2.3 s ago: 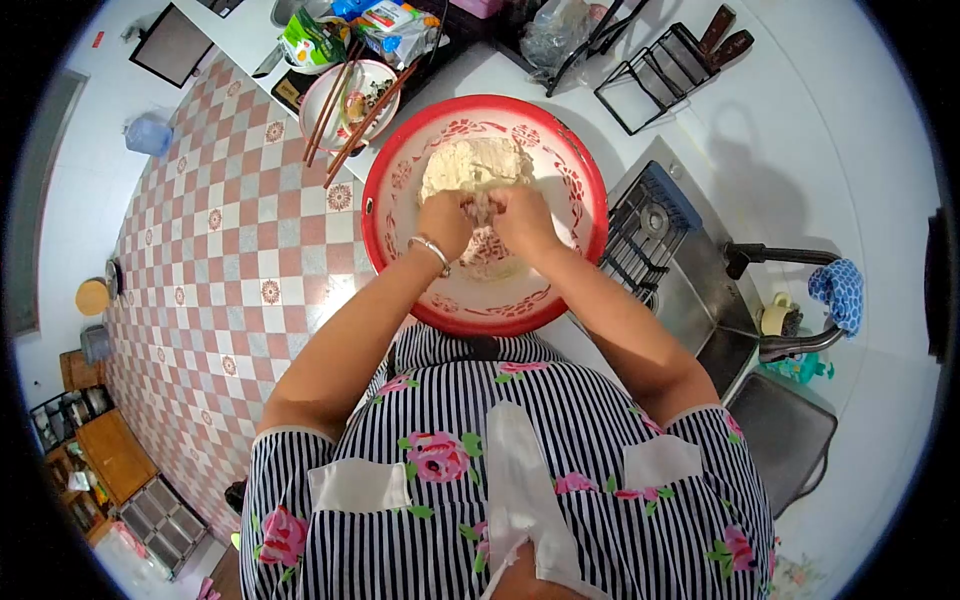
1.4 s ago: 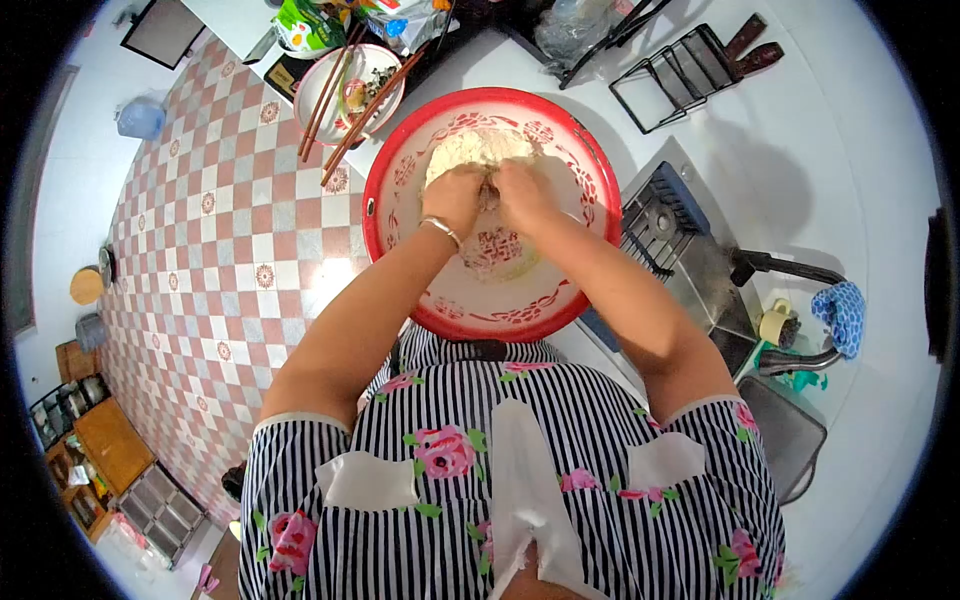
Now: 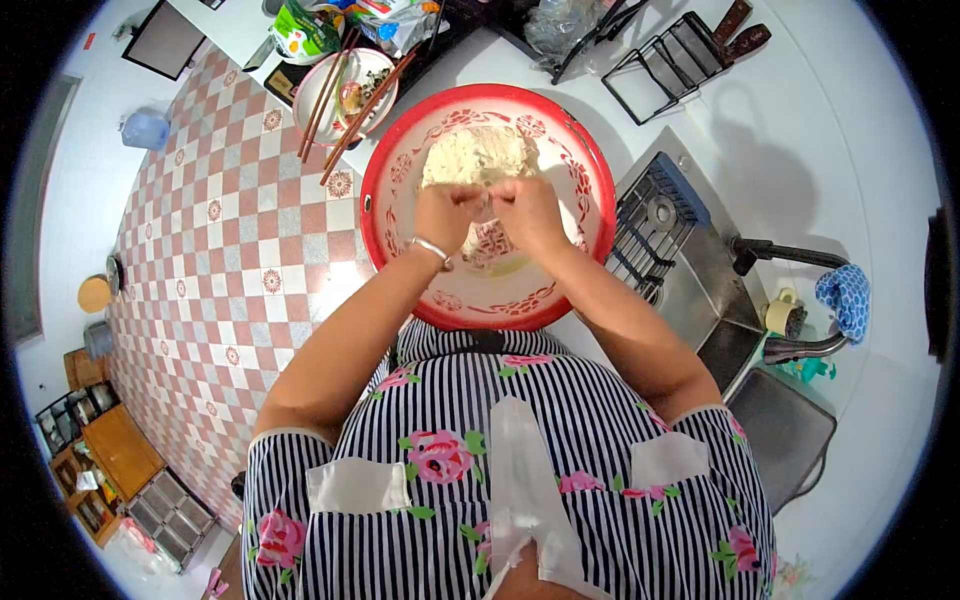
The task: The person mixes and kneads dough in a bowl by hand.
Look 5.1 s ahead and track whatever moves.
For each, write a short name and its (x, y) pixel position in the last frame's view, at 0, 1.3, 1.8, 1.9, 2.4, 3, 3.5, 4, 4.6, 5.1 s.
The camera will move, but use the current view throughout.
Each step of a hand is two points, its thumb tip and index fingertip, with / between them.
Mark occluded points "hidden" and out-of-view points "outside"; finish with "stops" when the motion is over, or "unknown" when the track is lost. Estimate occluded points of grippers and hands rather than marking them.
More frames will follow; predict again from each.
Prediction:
pale dough lump: (478, 159) (478, 173) (485, 169) (488, 178) (491, 204) (491, 220) (488, 216) (496, 239) (494, 221) (495, 230)
left hand: (479, 203)/(479, 190) (483, 306)/(479, 276) (466, 197)/(426, 169) (461, 207)/(425, 184) (493, 221)/(451, 185) (474, 207)/(450, 169) (470, 190)/(444, 163) (485, 241)/(467, 204) (465, 187)/(455, 174) (489, 208)/(462, 178)
right hand: (495, 204)/(488, 205) (484, 288)/(482, 244) (514, 230)/(515, 221) (526, 203)/(529, 198) (502, 160)/(505, 145) (463, 153)/(468, 161) (457, 133)/(468, 151) (483, 194)/(496, 200) (471, 136)/(482, 150) (485, 131)/(485, 169)

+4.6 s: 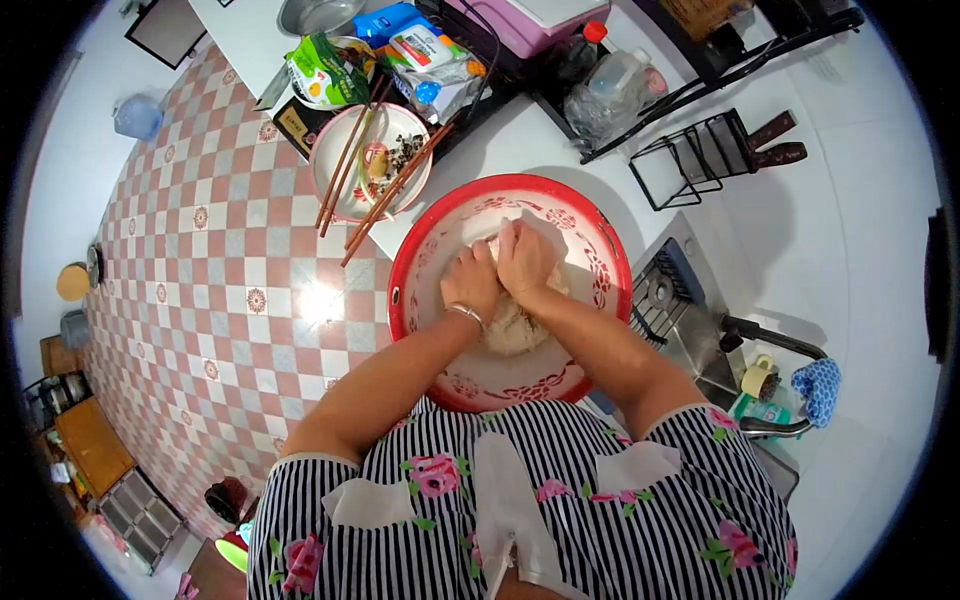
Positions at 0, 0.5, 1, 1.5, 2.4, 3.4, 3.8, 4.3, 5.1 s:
pale dough lump: (511, 304) (512, 315) (513, 318) (519, 311) (514, 320) (526, 323) (533, 327) (535, 310) (513, 266)
left hand: (489, 273)/(479, 258) (515, 304)/(489, 267) (493, 326)/(497, 290) (506, 281)/(502, 249) (501, 327)/(499, 298) (532, 344)/(507, 283) (533, 346)/(522, 303) (532, 309)/(503, 281) (513, 258)/(507, 238)
right hand: (503, 225)/(509, 236) (521, 227)/(512, 259) (518, 298)/(523, 291) (505, 235)/(511, 245) (532, 301)/(533, 295) (512, 264)/(526, 272) (542, 293)/(548, 298) (507, 244)/(516, 247) (535, 257)/(541, 247)

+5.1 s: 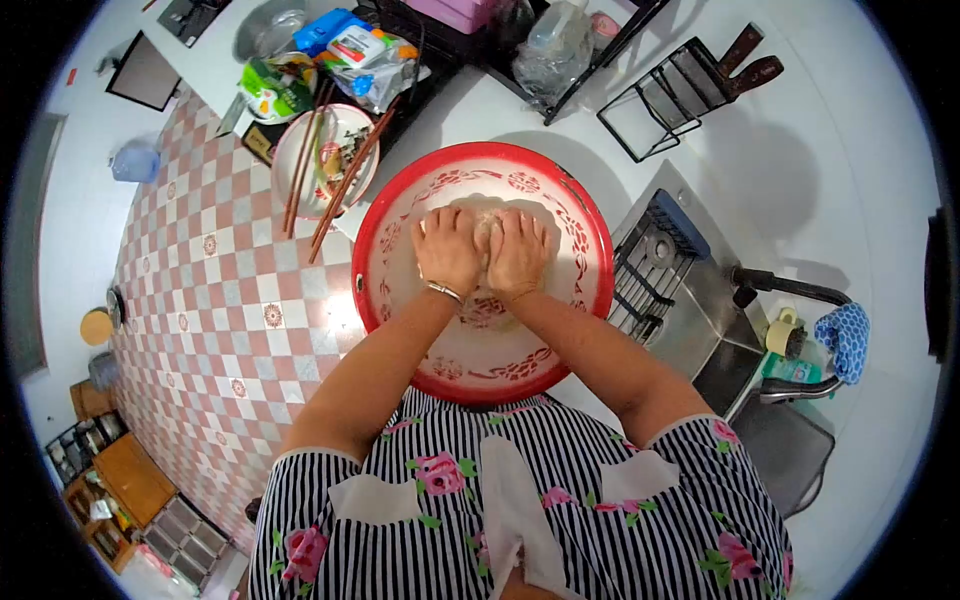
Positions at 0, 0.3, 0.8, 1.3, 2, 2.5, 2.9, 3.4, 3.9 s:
pale dough lump: (483, 240) (484, 229) (477, 276) (483, 234) (491, 250) (483, 266) (482, 223) (491, 252) (507, 320)
left hand: (475, 231)/(467, 212) (477, 201)/(469, 196) (469, 253)/(460, 247) (471, 194)/(476, 191) (488, 214)/(479, 213) (477, 253)/(475, 252) (473, 192)/(469, 194) (496, 259)/(472, 219) (489, 352)/(484, 305)
right hand: (496, 226)/(502, 214) (502, 199)/(504, 197) (493, 246)/(498, 256) (490, 189)/(495, 189) (514, 176)/(505, 191) (494, 247)/(498, 246) (480, 180)/(487, 191) (501, 183)/(495, 192) (463, 239)/(460, 235)

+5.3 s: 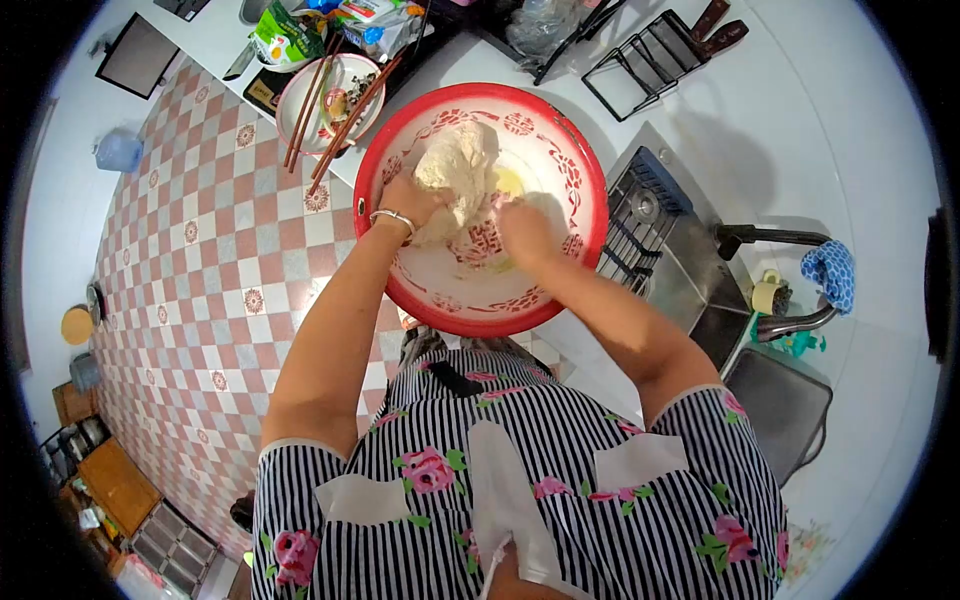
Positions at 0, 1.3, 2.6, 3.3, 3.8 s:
pale dough lump: (453, 175) (456, 172) (455, 172) (443, 150) (433, 148)
left hand: (452, 196)/(414, 175) (455, 195)/(419, 176) (456, 193)/(421, 175) (446, 146)/(410, 145) (422, 148)/(408, 141)
right hand: (505, 223)/(506, 225) (483, 235)/(489, 240) (480, 265)/(483, 262) (442, 251)/(434, 236) (467, 191)/(474, 184)

